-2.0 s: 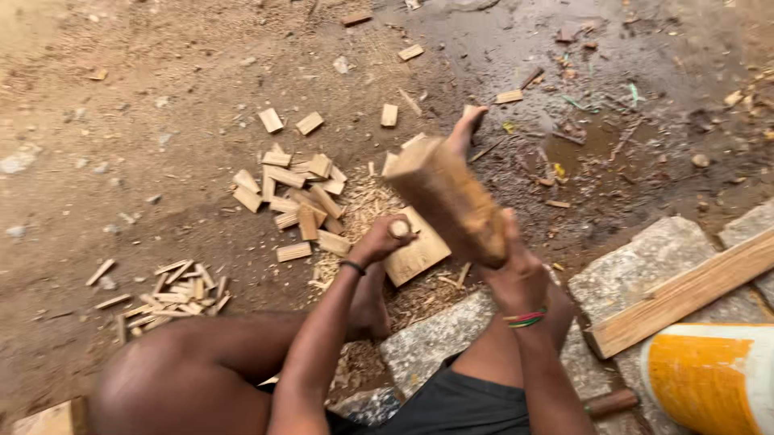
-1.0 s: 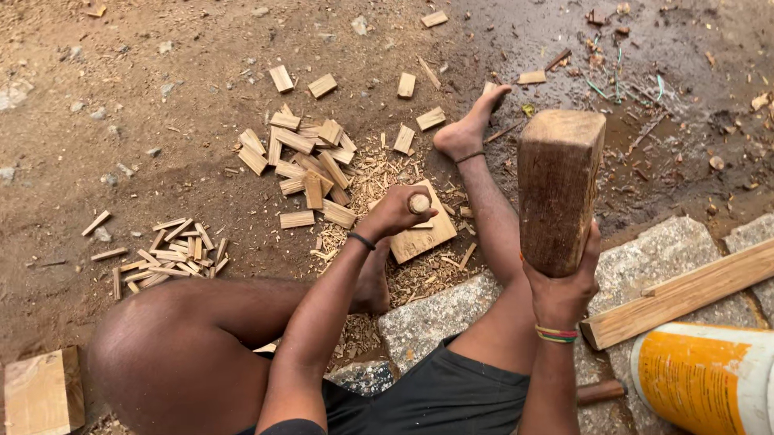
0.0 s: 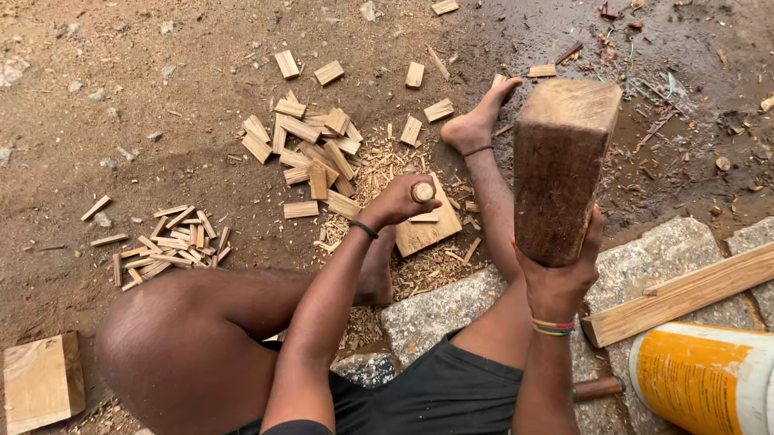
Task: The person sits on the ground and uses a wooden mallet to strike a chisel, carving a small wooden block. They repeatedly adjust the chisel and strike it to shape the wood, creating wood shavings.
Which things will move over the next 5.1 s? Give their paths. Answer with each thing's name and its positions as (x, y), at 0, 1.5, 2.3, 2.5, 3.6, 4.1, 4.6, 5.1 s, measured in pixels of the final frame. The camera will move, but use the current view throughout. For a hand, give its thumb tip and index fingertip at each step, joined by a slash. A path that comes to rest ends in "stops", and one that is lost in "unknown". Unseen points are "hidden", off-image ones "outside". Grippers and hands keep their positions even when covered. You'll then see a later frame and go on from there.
wooden mallet: (562, 172) (463, 209) (583, 350) (562, 347) stops
chisel with round wooden handle: (422, 192) (404, 214) (411, 183) (405, 186) (334, 178) (331, 186) (335, 189) (340, 192)
narrow split wood piece: (418, 216) (418, 216) (418, 216) (418, 216) (388, 234) (387, 222) stops
left hand: (442, 206)/(428, 201) (424, 223)/(414, 206) (443, 190)/(428, 189) (435, 191)/(422, 190) (355, 174)/(341, 172) (355, 182)/(337, 180) (355, 187)/(341, 184) (359, 188)/(344, 187)
right hand: (511, 241)/(600, 207) (484, 263)/(521, 219) (543, 378)/(557, 378) (532, 390)/(570, 381) (388, 242)/(393, 235) (389, 227)/(385, 214) (386, 223)/(383, 217) (386, 220)/(383, 215)

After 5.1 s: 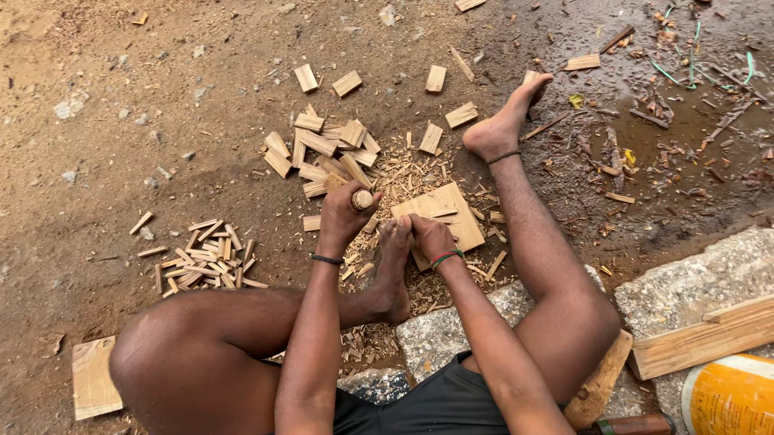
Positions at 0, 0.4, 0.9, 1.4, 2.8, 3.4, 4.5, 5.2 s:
chisel with round wooden handle: (362, 199) (367, 194) (424, 193) (427, 200) (429, 201) (426, 201) hidden (331, 184)
narrow split wood piece: (415, 225) (417, 223) (446, 218) (448, 224) (447, 220) hidden hidden (442, 221)
left hand: (381, 196)/(367, 194) (386, 185)/(373, 185) (450, 193)/(435, 186) (450, 206)/(436, 201) (448, 215)/(437, 211) (447, 211)/(435, 210) (441, 228)/(436, 214) (363, 178)/(361, 179)
right hand: (414, 225)/(410, 220) (415, 227)/(415, 215) (460, 224)/(463, 218) (457, 230)/(458, 225) (452, 217)/(453, 209) (387, 152)/(413, 122) (386, 193)/(387, 185) (461, 227)/(460, 220)

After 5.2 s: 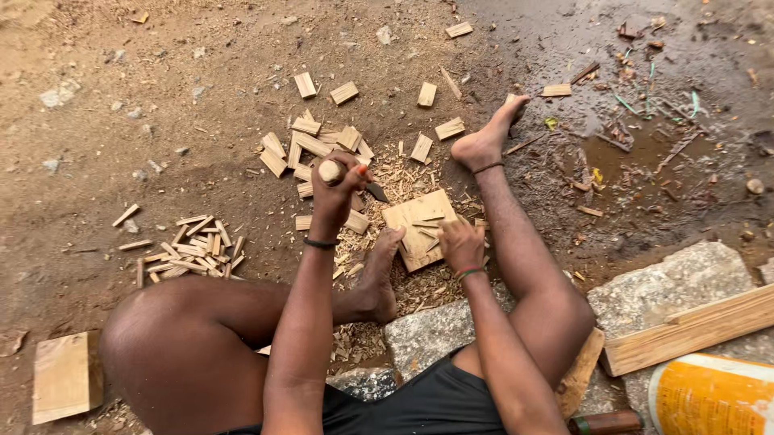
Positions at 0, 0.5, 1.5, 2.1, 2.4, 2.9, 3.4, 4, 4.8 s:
chisel with round wooden handle: (331, 173) (350, 180) (328, 161) (190, 168) (215, 181) (215, 188) (212, 187) (213, 186) (220, 189)
thin wood sticks: (428, 233) (428, 233) (428, 233) (424, 222) (435, 229) (425, 225) (397, 222) (398, 236) hidden
left hand: (362, 168)/(359, 170) (383, 178)/(370, 183) (328, 161)/(325, 152) (190, 182)/(180, 169) (213, 194)/(202, 187) (215, 197)/(203, 189) (211, 199)/(200, 188) (209, 195)/(197, 191) (216, 204)/(213, 187)
right hand: (442, 228)/(441, 221) (441, 246)/(447, 243) (463, 198)/(461, 197) (420, 231)/(431, 219) (431, 220)/(440, 220) (420, 228)/(433, 223) (392, 215)/(402, 208) (391, 236)/(405, 232) (267, 249)/(284, 225)

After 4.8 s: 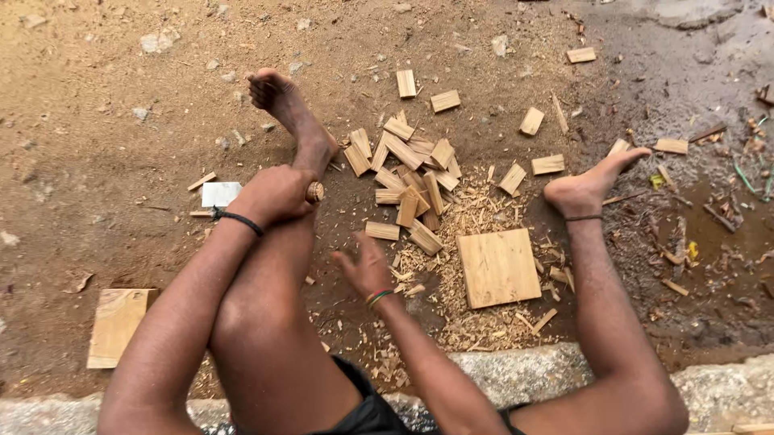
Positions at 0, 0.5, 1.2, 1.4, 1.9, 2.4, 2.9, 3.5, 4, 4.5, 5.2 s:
chisel with round wooden handle: (314, 191) (315, 192) (457, 184) (537, 220) (516, 208) (499, 200) (486, 192) (564, 232) (534, 250) (541, 265) (541, 265)
small rectangular wood block: (382, 231) (380, 243) (501, 336) (531, 350) (524, 267) (486, 263) hidden hidden hidden hidden hidden
left hand: (307, 206)/(307, 187) (307, 206)/(302, 190) (450, 173)/(448, 171) (556, 205)/(536, 204) (525, 174)/(509, 176) (467, 172)/(461, 169) (484, 178)/(472, 182) (570, 246)/(570, 228) (553, 267)/(545, 256) (558, 280)/(551, 270) (554, 282)/(548, 272)
right hand: (335, 257)/(356, 235) (376, 250)/(380, 230) (508, 353)/(500, 310) (540, 366)/(527, 330) (521, 272)/(529, 266) (485, 268)/(485, 261) (484, 267)/(481, 262) (597, 294)/(605, 284) outside outside outside

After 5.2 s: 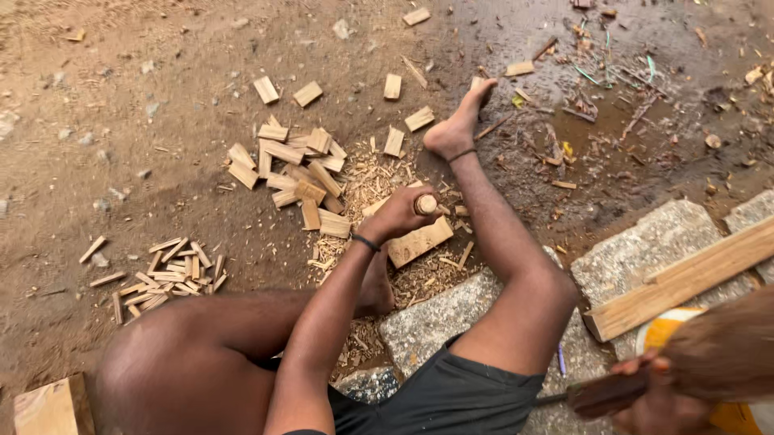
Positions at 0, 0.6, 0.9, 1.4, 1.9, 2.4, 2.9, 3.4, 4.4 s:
wooden mallet: (720, 350) (449, 202) (477, 195) (497, 201) (616, 228) (600, 232) (559, 235) (630, 201) (541, 207)
chisel with round wooden handle: (426, 204) (425, 206) (425, 207) (418, 220) (414, 208) (413, 203) (433, 200) (417, 200) (398, 196)
left hand: (442, 214)/(434, 208) (432, 215)/(430, 199) (436, 220)/(430, 209) (428, 232)/(424, 221) (433, 217)/(420, 215) (433, 211)/(420, 208) (447, 207)/(440, 200) (438, 213)/(423, 209) (420, 205)/(408, 201)
right hand: (658, 360)/(672, 354) (481, 278)/(519, 230) (486, 272)/(527, 227) (504, 275)/(554, 237) (532, 284)/(599, 265) (517, 288)/(568, 269) (505, 291)/(577, 260) (527, 270)/(583, 256) (507, 270)/(575, 234)

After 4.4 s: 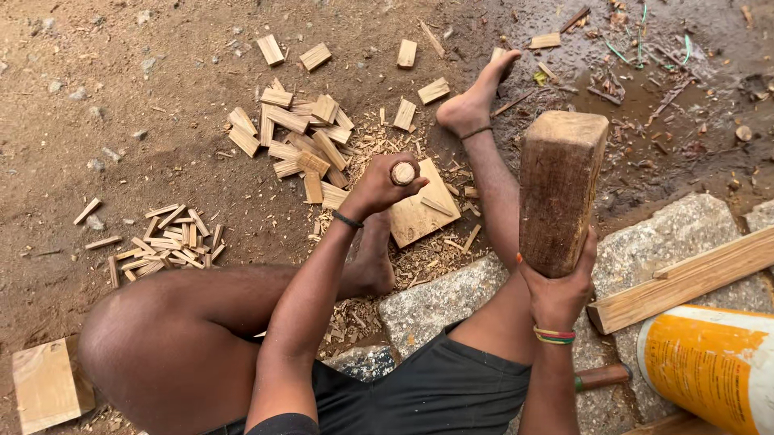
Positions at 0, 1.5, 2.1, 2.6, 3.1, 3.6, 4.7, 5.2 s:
wooden mallet: (560, 193) (545, 170) (440, 190) (474, 176) (432, 190) (628, 295) (615, 350) (615, 350)
chisel with round wooden handle: (403, 173) (413, 177) (409, 178) (406, 178) (375, 159) (337, 135) (312, 151) (279, 159)
left hand: (427, 183)/(414, 179) (433, 190)/(418, 186) (415, 199)/(412, 184) (427, 191)/(422, 179) (402, 195)/(398, 181) (370, 131)/(361, 136) (341, 147)/(329, 148) (304, 146)/(298, 152)
right hand: (515, 257)/(593, 224) (497, 241)/(584, 203) (484, 234)/(512, 201) (495, 243)/(551, 194) (472, 244)/(491, 208) (570, 343)/(579, 339) (542, 295)/(557, 279) (440, 208)/(446, 201)

